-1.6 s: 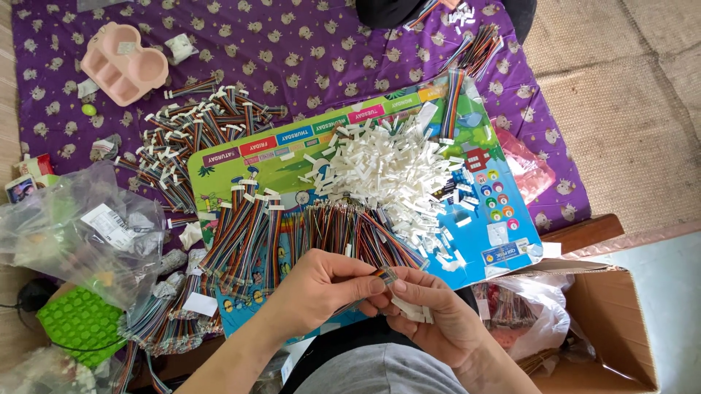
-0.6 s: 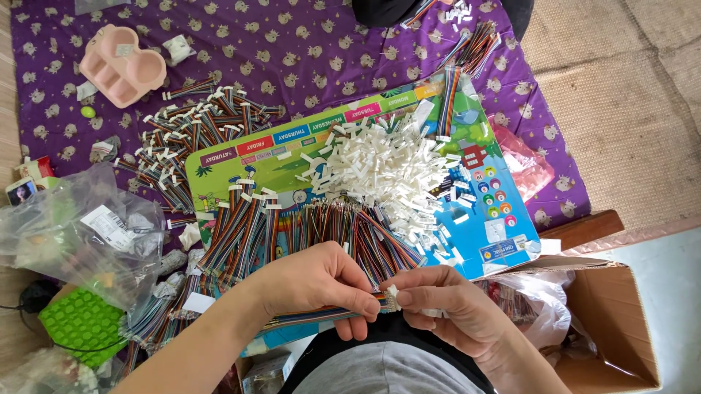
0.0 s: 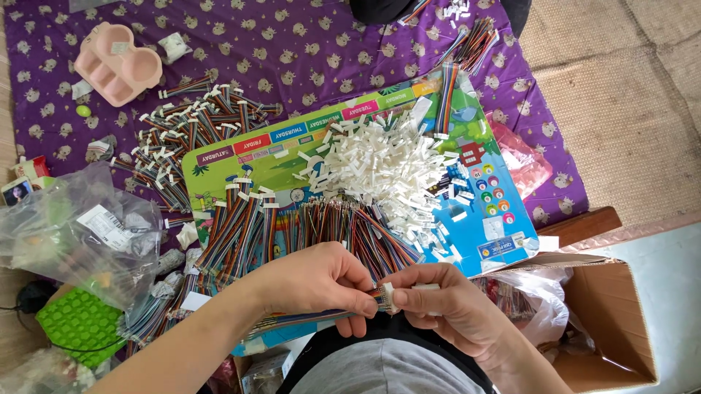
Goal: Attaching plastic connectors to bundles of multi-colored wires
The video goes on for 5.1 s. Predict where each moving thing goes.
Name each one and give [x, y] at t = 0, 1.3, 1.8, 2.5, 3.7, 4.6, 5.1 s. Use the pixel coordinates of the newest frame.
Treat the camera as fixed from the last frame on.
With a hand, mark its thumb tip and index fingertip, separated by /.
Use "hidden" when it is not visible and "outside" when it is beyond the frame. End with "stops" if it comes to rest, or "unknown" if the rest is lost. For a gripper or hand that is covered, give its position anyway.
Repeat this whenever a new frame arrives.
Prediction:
multi-colored wire bundle: [318, 314] [313, 325] [309, 327] [311, 325] [314, 316] [321, 298] [326, 288]
white plastic connector: [388, 295] [377, 302] [375, 304] [377, 305] [374, 296] [380, 277] [389, 279]
handful of white plastic connectors: [427, 290] [415, 299] [413, 301] [414, 299] [411, 299] [415, 286] [424, 310]
left hand: [376, 311]/[374, 321] [367, 320]/[365, 327] [365, 324]/[360, 331] [368, 318]/[364, 329] [365, 313]/[352, 334] [366, 291]/[353, 307] [374, 294]/[373, 288]
right hand: [395, 297]/[384, 287] [380, 308]/[375, 302] [377, 310]/[374, 307] [383, 310]/[378, 304] [373, 299]/[371, 298] [382, 282]/[380, 279] [389, 282]/[391, 281]

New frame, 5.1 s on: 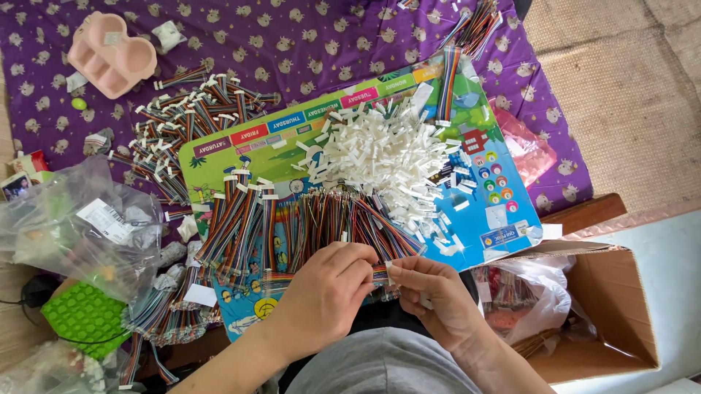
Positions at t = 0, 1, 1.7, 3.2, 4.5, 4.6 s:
multi-colored wire bundle: [325, 278] [253, 242] stops
multi-colored wire bundle: hidden [389, 224] [372, 221] [360, 289] [350, 314] [347, 318]
white plastic connector: [389, 268] [279, 207] stops
handful of white plastic connectors: [425, 299] hidden hidden [408, 268] [422, 274] [419, 283]
left hand: [373, 283]/[373, 277] [376, 254]/[379, 247] [388, 254]/[398, 251] [387, 263]/[393, 271] [388, 294]/[394, 302] [389, 304]/[394, 310]
right hand: [389, 271]/[392, 270] [408, 243]/[412, 251] [376, 279]/[400, 304] [392, 232]/[382, 250] [390, 275]/[385, 269] [391, 284]/[376, 282]

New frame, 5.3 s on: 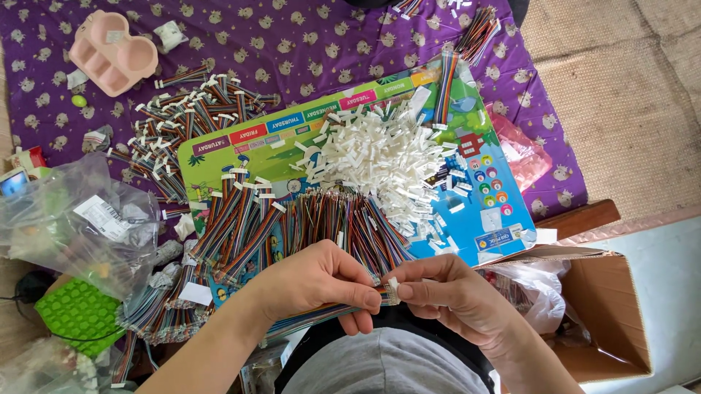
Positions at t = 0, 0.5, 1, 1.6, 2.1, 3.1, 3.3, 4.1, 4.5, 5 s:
multi-colored wire bundle: [326, 314] [323, 314] [316, 317] [301, 308] [303, 312] [310, 316] [309, 314] [315, 304] [318, 305] [333, 290]
white plastic connector: [393, 286] [391, 287] [386, 295] [376, 286] [378, 292] [382, 294] [383, 292] [378, 278] [382, 288] [394, 275]
handful of white plastic connectors: hidden hidden hidden hidden [431, 314] [431, 313] [431, 313] [423, 302] [419, 298] hidden
left hand: [380, 302]/[378, 313] [377, 304]/[373, 316] [374, 307]/[372, 315] [367, 305]/[361, 314] [370, 306]/[369, 316] [371, 309]/[363, 319] [372, 309]/[366, 317] [373, 292]/[364, 307] [367, 301]/[360, 319] [379, 284]/[363, 304]
right hand: [400, 293]/[388, 286] [400, 294]/[388, 288] [396, 299]/[385, 290] [389, 293]/[382, 287] [393, 297]/[385, 291] [387, 302]/[386, 296] [388, 299]/[388, 296] [383, 285]/[382, 283] [380, 297]/[386, 301] [396, 279]/[395, 273]

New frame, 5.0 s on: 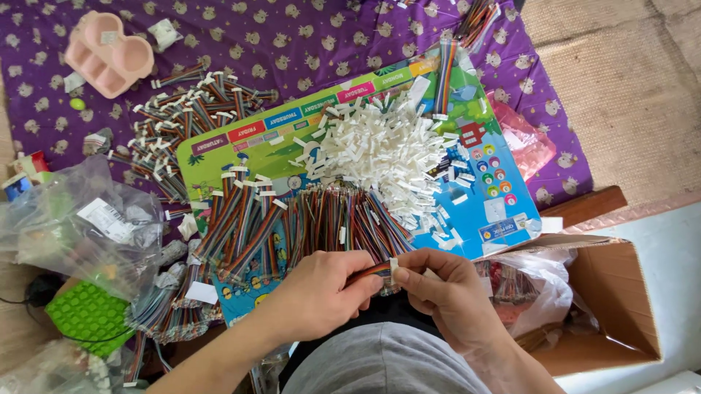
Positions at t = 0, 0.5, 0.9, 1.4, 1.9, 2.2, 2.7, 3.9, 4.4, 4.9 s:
multi-colored wire bundle: [334, 287] [305, 271] [270, 231] stops
multi-colored wire bundle: hidden hidden hidden [394, 203] [372, 216] [355, 240] [368, 298] [362, 287] [347, 290] [349, 303]
white plastic connector: [394, 269] [354, 251] [271, 193] stops
handful of white plastic connectors: hidden hidden hidden hidden [423, 277] [424, 282] [436, 242] [433, 258] [435, 272] [427, 299]
left hand: [381, 279]/[365, 299] [343, 265]/[344, 281] [292, 222]/[282, 196] [395, 247]/[407, 243] [382, 221]/[393, 226] [352, 186]/[366, 186] [400, 271]/[398, 279] [396, 244]/[404, 260] [380, 256]/[387, 265] [388, 273]/[397, 280]
right hand: [399, 273]/[397, 267] [399, 263]/[391, 258] [416, 256]/[420, 256] [404, 255]/[395, 266] [386, 277]/[392, 294] [386, 291]/[370, 285] [397, 235]/[389, 247] [400, 222]/[386, 234] [414, 246]/[406, 239] [397, 263]/[387, 260]

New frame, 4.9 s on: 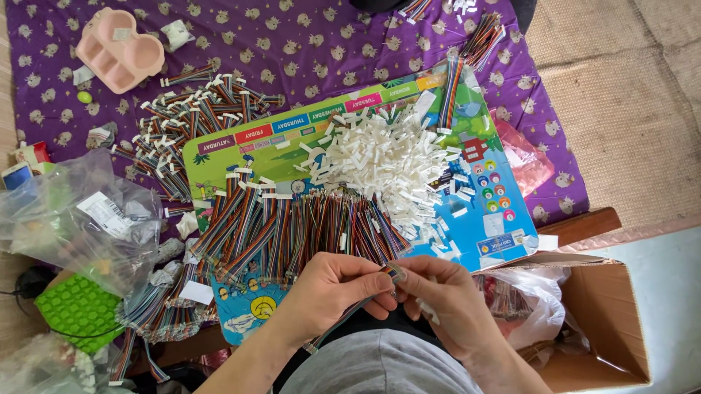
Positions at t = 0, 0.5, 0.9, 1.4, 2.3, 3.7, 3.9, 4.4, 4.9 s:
multi-colored wire bundle: [350, 310] [340, 310] [335, 311] [331, 315] [335, 313] [332, 301] [330, 299] [338, 291] [340, 302]
white plastic connector: [399, 275] [405, 283] [402, 290] [402, 303] [399, 299] [395, 283] [391, 283] [392, 275] [393, 281]
handful of white plastic connectors: [428, 310] [454, 314] [455, 319] [452, 314] [448, 311] [438, 292] [431, 292] [433, 284] [434, 285]
left hand: [392, 282]/[400, 289] [391, 305]/[386, 316] [391, 303]/[382, 316] [388, 310]/[379, 322] [389, 309]/[375, 323] [379, 294]/[373, 312] [377, 291]/[366, 313] [384, 285]/[377, 303] [374, 258]/[368, 275]
right hand: [399, 272]/[390, 269] [412, 293]/[395, 279] [410, 295]/[392, 283] [412, 306]/[395, 293] [406, 300]/[397, 295] [395, 287]/[394, 287] [389, 289]/[386, 287] [396, 280]/[393, 276] [397, 286]/[393, 281]

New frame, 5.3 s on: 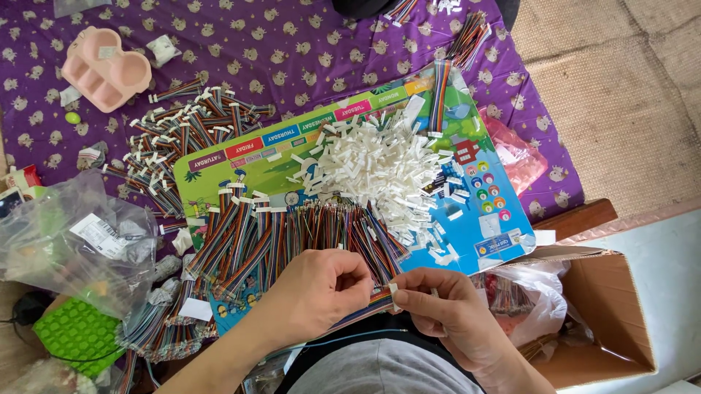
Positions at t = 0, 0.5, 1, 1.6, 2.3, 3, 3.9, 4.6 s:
multi-colored wire bundle: [337, 318] [337, 317] [339, 324] [334, 292] [335, 292] [336, 280] [243, 246] [245, 249]
white plastic connector: [393, 292] [392, 294] [392, 301] [406, 282] [409, 285] [407, 286] [261, 199] [269, 203]
left hand: [368, 285]/[361, 301] [371, 283]/[360, 297] [371, 288]/[362, 303] [388, 311]/[380, 313] [396, 302]/[381, 304] [387, 288]/[384, 291] [269, 231]/[258, 210] [389, 280]/[399, 301]
right hand: [397, 297]/[391, 291] [396, 297]/[390, 294] [393, 302]/[387, 296] [407, 275]/[408, 274] [409, 278]/[409, 276] [408, 283]/[407, 280] [410, 278]/[409, 282] [391, 288]/[389, 304]

